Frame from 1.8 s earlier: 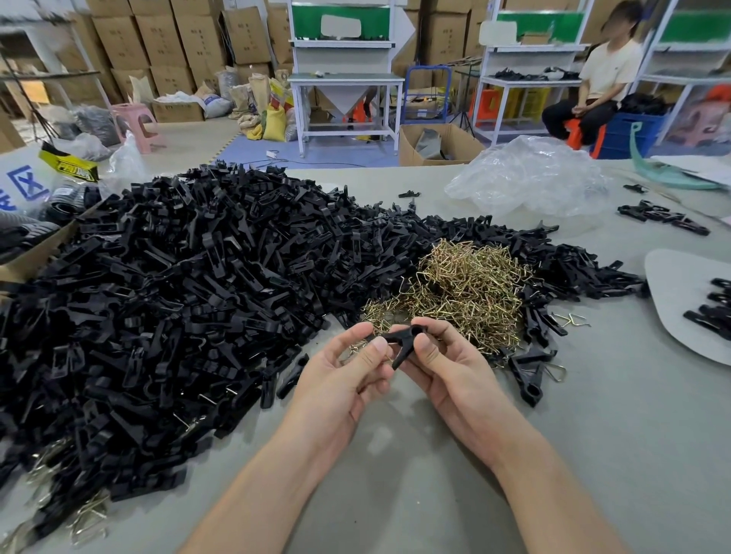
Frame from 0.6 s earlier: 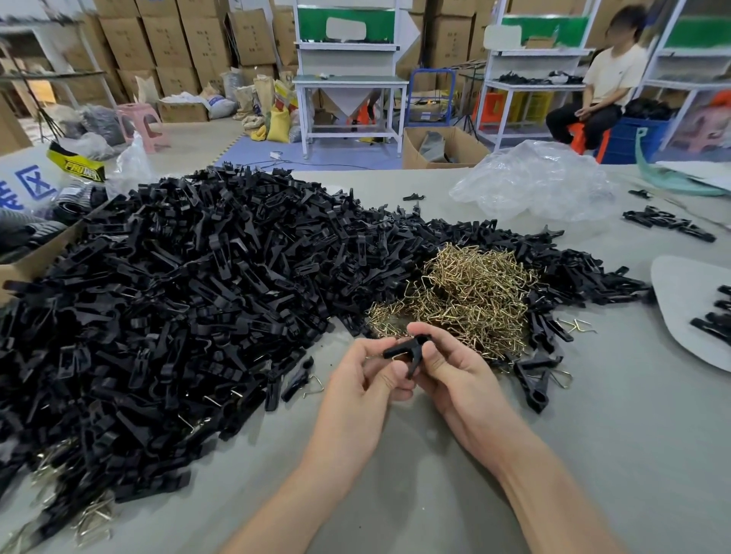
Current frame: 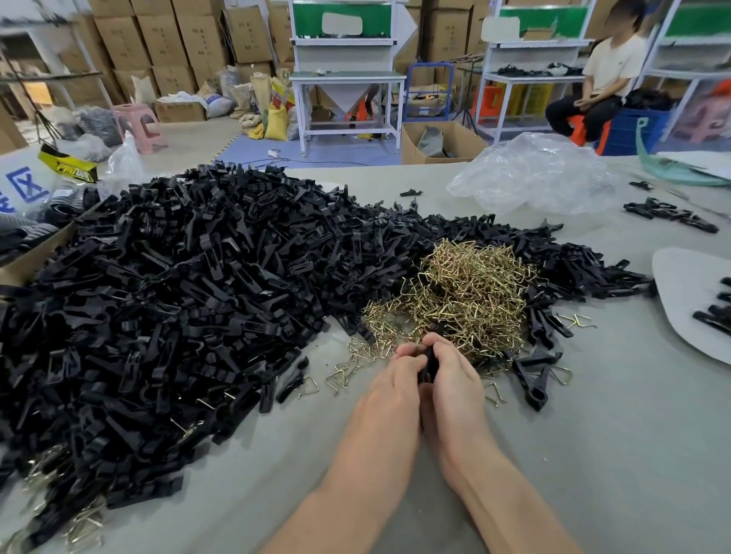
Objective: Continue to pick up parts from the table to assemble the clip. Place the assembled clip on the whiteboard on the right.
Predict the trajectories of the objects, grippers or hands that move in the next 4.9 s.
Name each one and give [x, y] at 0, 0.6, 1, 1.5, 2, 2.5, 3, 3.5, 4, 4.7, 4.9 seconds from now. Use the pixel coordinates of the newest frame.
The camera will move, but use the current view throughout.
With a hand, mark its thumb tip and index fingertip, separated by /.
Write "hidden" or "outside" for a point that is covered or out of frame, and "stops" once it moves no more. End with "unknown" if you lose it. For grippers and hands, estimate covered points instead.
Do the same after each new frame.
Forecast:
black plastic clip: [428, 362] [424, 359] [429, 360] [416, 342] [423, 342] [477, 332] hidden hidden hidden hidden hidden
left hand: [419, 391]/[427, 344] [425, 384]/[426, 341] [422, 377]/[429, 348] [404, 358]/[411, 345] [415, 352]/[419, 338] [482, 351]/[476, 341] outside/[727, 238] [383, 365]/[351, 347] [318, 357]/[311, 337] [330, 325]/[331, 294] [337, 321]/[343, 291]
right hand: [426, 347]/[416, 339] [423, 351]/[409, 345] [426, 347]/[413, 339] [436, 326]/[409, 312] [441, 326]/[413, 316] [500, 316]/[477, 301] outside [427, 343]/[426, 302] [394, 347]/[382, 328] [394, 333]/[378, 318] [368, 346]/[357, 323]

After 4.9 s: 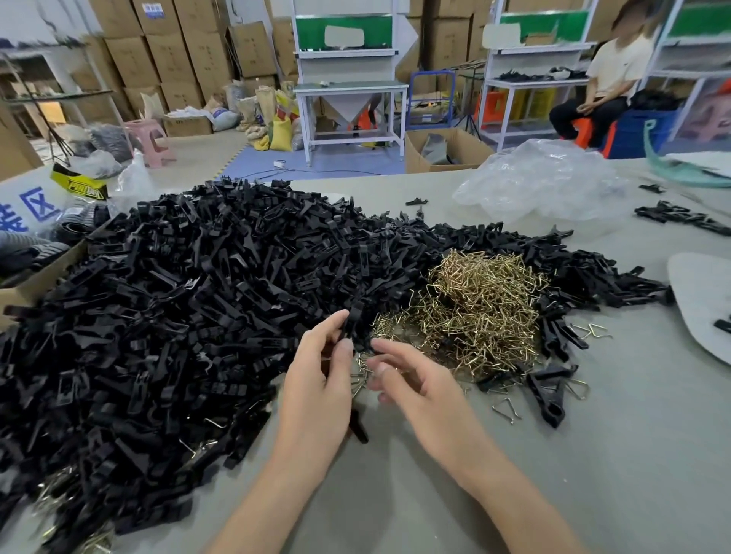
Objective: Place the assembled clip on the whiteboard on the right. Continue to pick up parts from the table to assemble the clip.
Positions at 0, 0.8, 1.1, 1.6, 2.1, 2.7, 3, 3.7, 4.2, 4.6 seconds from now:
black plastic clip half: [342, 335] [342, 329] [398, 367] [349, 331] [363, 353] [371, 350] [375, 348] [376, 352] stops
black plastic clip half: hidden [380, 352] [440, 341] [412, 345] [395, 347] [392, 348] [388, 349] [388, 352] [387, 352] [390, 358]
left hand: [346, 338]/[352, 307] [346, 344]/[342, 322] [395, 389]/[405, 371] [348, 346]/[352, 329] [357, 353]/[380, 342] [367, 357]/[382, 340] [370, 355]/[373, 338] [373, 357]/[376, 348] [373, 356]/[373, 346] [375, 362]/[380, 354]
right hand: [378, 363]/[366, 339] [376, 359]/[376, 363] [425, 334]/[424, 344] [398, 352]/[396, 328] [390, 361]/[383, 331] [389, 361]/[381, 338] [388, 364]/[385, 324] [388, 368]/[384, 328] [387, 365]/[384, 325] [390, 365]/[385, 333]

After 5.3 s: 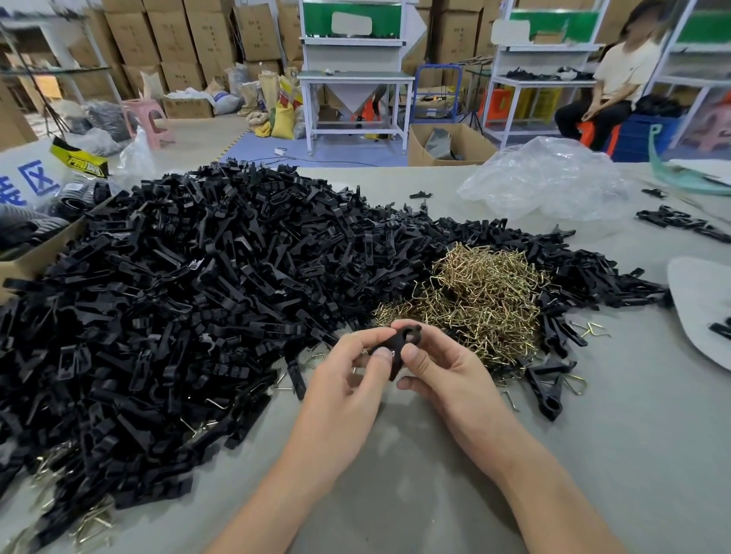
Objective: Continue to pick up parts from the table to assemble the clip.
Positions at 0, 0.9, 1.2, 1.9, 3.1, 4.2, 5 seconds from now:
black plastic clip half: [394, 342] [452, 314] [457, 314] [412, 328] [414, 352] [423, 362] [422, 347]
black plastic clip half: [400, 352] [461, 322] [469, 320] [420, 340] [428, 354] [432, 363] [435, 353]
brass wire spring: hidden [366, 368] [365, 340] [392, 343] [418, 364] hidden hidden
left hand: [385, 352]/[398, 330] [382, 360]/[372, 371] [367, 339]/[364, 340] [389, 355]/[397, 346] [421, 373]/[412, 379] [422, 375]/[423, 356] [444, 394]/[422, 342]
right hand: [398, 343]/[388, 324] [471, 312]/[451, 311] [475, 312]/[446, 310] [424, 330]/[404, 317] [420, 335]/[401, 338] [427, 339]/[408, 352] [445, 328]/[420, 329]

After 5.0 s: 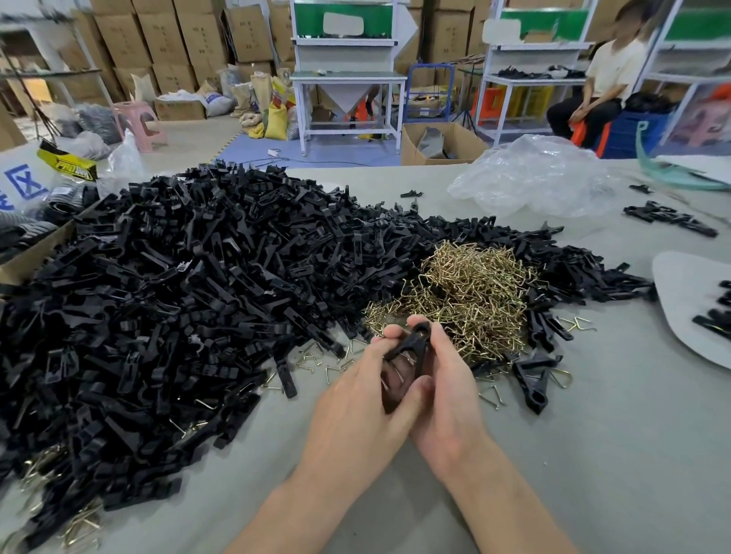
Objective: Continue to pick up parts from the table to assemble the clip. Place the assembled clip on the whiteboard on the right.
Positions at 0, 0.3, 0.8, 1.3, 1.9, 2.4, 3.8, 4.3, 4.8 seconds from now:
black plastic clip half: [408, 344] [408, 345] outside hidden hidden hidden hidden hidden hidden
black plastic clip half: [421, 350] [420, 352] outside hidden hidden hidden hidden hidden hidden
black plastic clip half: hidden hidden hidden hidden hidden [324, 342] [345, 341] [359, 329] [371, 331]
black plastic clip half: hidden hidden hidden hidden hidden hidden [447, 310] [408, 345] [401, 352]
left hand: [429, 389]/[408, 339] [425, 385]/[407, 339] outside/[703, 304] [628, 356]/[612, 319] [342, 353]/[322, 327] [333, 345]/[321, 342] [357, 342]/[353, 342] [354, 333]/[368, 325] [369, 343]/[375, 318]
right hand: [432, 324]/[407, 326] [433, 328]/[406, 328] outside [675, 374]/[690, 358] [401, 350]/[388, 334] [422, 340]/[409, 327] [443, 316]/[439, 304] [403, 337]/[404, 307] [398, 345]/[399, 309]

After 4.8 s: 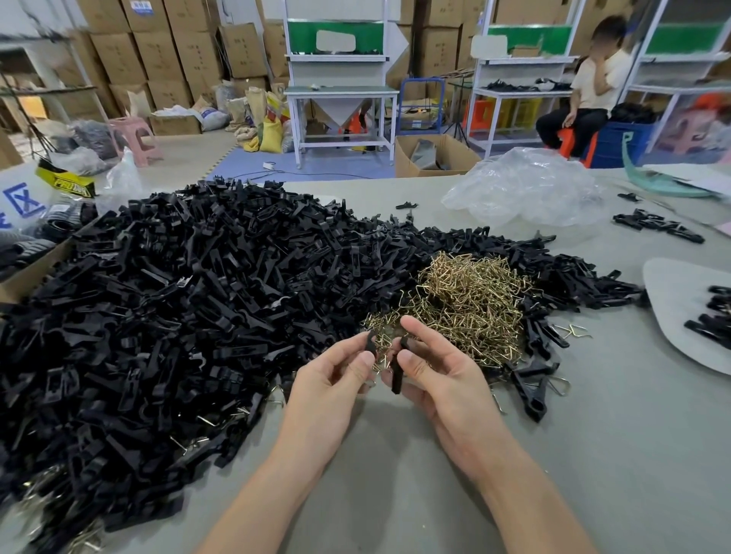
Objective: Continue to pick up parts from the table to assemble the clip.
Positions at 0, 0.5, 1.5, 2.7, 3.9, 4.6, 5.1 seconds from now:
black plastic clip half: [370, 344] [383, 346] [393, 354] [395, 354] [450, 324] [431, 328] [426, 330]
black plastic clip half: [400, 363] [397, 362] [401, 363] [405, 365] [462, 333] [442, 337] [436, 341]
brass wire spring: hidden hidden hidden hidden hidden [389, 343] [404, 350]
left hand: [369, 356]/[374, 330] [382, 356]/[380, 346] [387, 364]/[400, 348] [387, 368]/[398, 355] [388, 356]/[383, 354] [389, 344]/[394, 354] [402, 349]/[408, 350]
right hand: [397, 357]/[397, 321] [393, 359]/[395, 320] [407, 349]/[394, 328] [408, 346]/[389, 330] [475, 320]/[453, 308] [452, 328]/[439, 312] [448, 330]/[433, 313]

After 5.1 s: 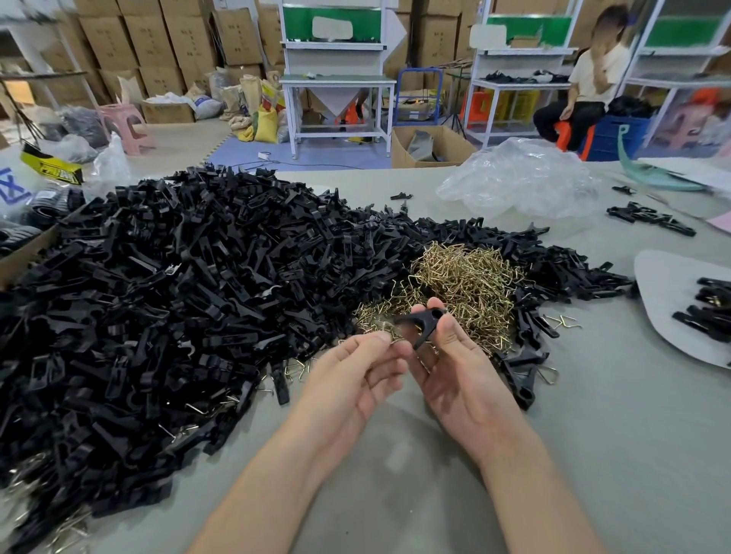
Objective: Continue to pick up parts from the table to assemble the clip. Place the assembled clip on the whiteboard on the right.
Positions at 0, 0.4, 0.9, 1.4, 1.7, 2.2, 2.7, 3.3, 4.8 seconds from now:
black plastic clip half: [417, 319] [412, 320] [404, 321] [395, 324] [410, 331] [422, 356] [418, 359] [424, 350] hidden
black plastic clip half: [426, 330] [418, 332] [412, 331] [403, 334] [424, 337] [432, 358] [427, 360] [434, 353] hidden
brass wire spring: [394, 338] [402, 334] [398, 340] [389, 340] [409, 338] [427, 367] hidden hidden hidden
left hand: [393, 338]/[398, 339] [402, 338]/[408, 332] [394, 342]/[395, 348] [389, 339]/[391, 348] [415, 349]/[411, 358] [423, 374]/[415, 334] [408, 371]/[416, 347] [440, 372]/[420, 332] [606, 348]/[604, 317]
right hand: [439, 319]/[424, 302] [430, 322]/[412, 306] [426, 325]/[413, 306] [414, 328]/[403, 310] [429, 320]/[401, 314] [412, 335]/[410, 342] [415, 339]/[406, 345] [430, 329]/[420, 329] [674, 360]/[685, 333]

